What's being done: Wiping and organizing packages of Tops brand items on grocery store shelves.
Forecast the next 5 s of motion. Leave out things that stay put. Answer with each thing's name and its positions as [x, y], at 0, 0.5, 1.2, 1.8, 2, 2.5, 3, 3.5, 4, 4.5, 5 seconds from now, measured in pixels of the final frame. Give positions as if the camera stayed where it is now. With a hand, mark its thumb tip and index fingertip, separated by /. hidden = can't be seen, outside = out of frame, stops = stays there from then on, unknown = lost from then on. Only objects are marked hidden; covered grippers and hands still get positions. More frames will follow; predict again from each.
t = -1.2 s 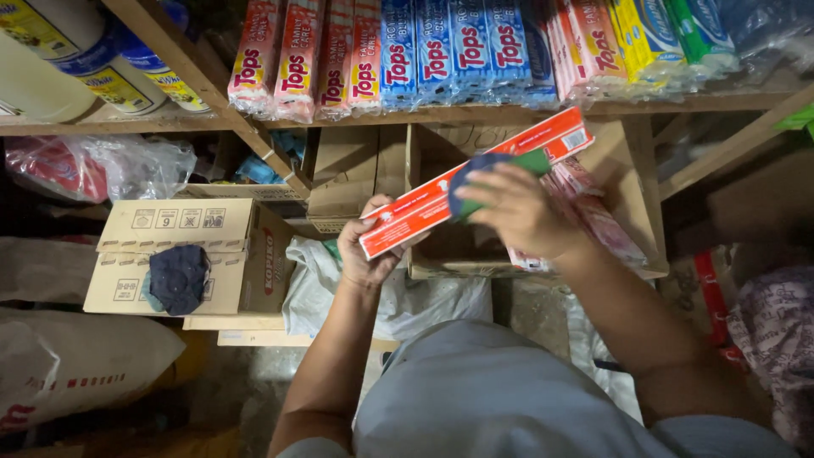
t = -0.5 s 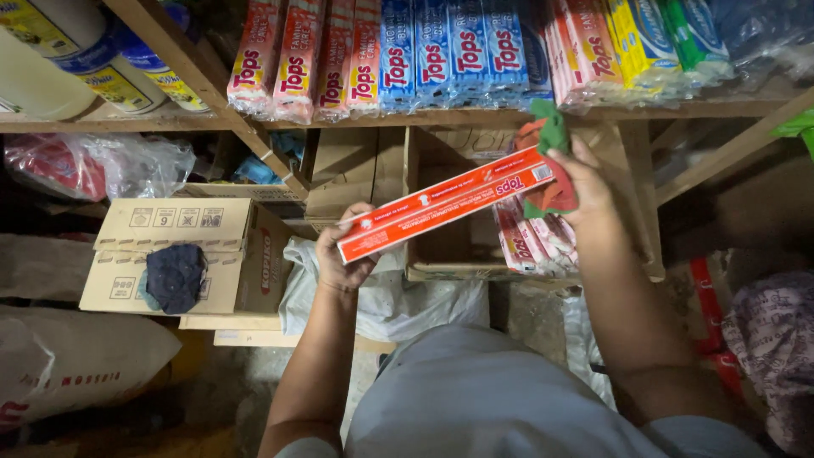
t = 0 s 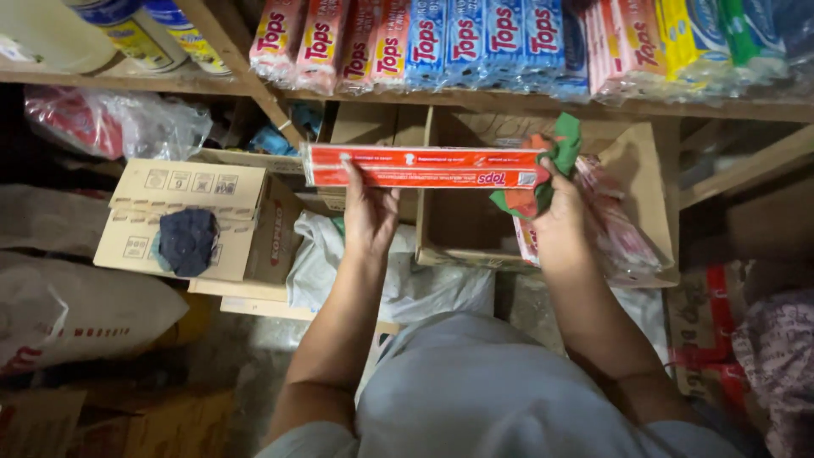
long red Tops package: [426, 167] [408, 153] [396, 151] [425, 243] [424, 244] [440, 211] [431, 153] [438, 140] [457, 142] [465, 165] [475, 178]
green, orange and blue cleaning cloth: [542, 172] [541, 161] [561, 130] [492, 170] [492, 181] [550, 149] [563, 172] [565, 209] [570, 209] [569, 198] [576, 177]
left hand: [342, 164]/[368, 147] [324, 148]/[351, 128] [405, 101]/[405, 90] [489, 215]/[489, 181] [494, 222]/[486, 199] [475, 183]/[455, 171] [349, 106]/[364, 106] [335, 137]/[362, 124] [309, 151]/[381, 119] [327, 144]/[393, 125] [366, 219]/[382, 183]
right hand: [543, 161]/[552, 138] [534, 154]/[554, 140] [598, 118]/[570, 90] [487, 163]/[496, 167] [488, 178]/[499, 179] [580, 122]/[559, 118] [586, 144]/[566, 134] [598, 148]/[552, 148] [568, 155]/[539, 172] [571, 148]/[568, 135] [591, 117]/[575, 112]

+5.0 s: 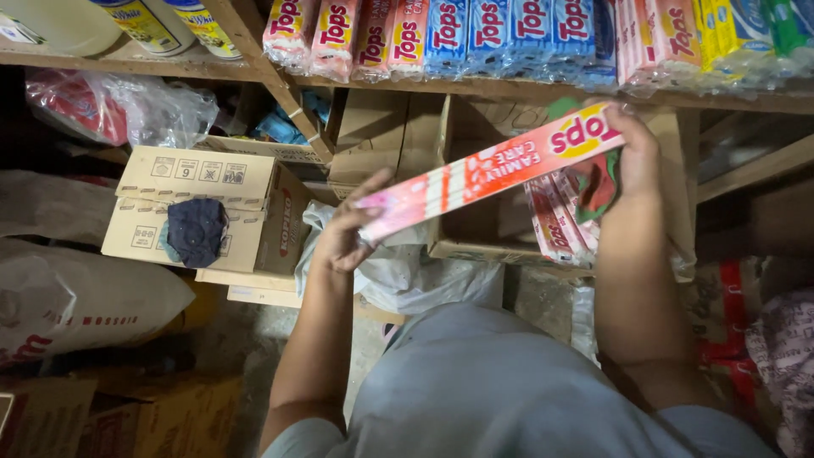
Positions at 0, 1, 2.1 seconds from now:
long red Tops package: [490, 172] [380, 19] outside
green, orange and blue cleaning cloth: [594, 172] [413, 138] [412, 110]
left hand: [377, 213]/[392, 176] [354, 131]/[358, 101] [381, 80]/[392, 77]
right hand: [613, 110]/[595, 103] [387, 85]/[381, 86] [398, 70]/[413, 35]

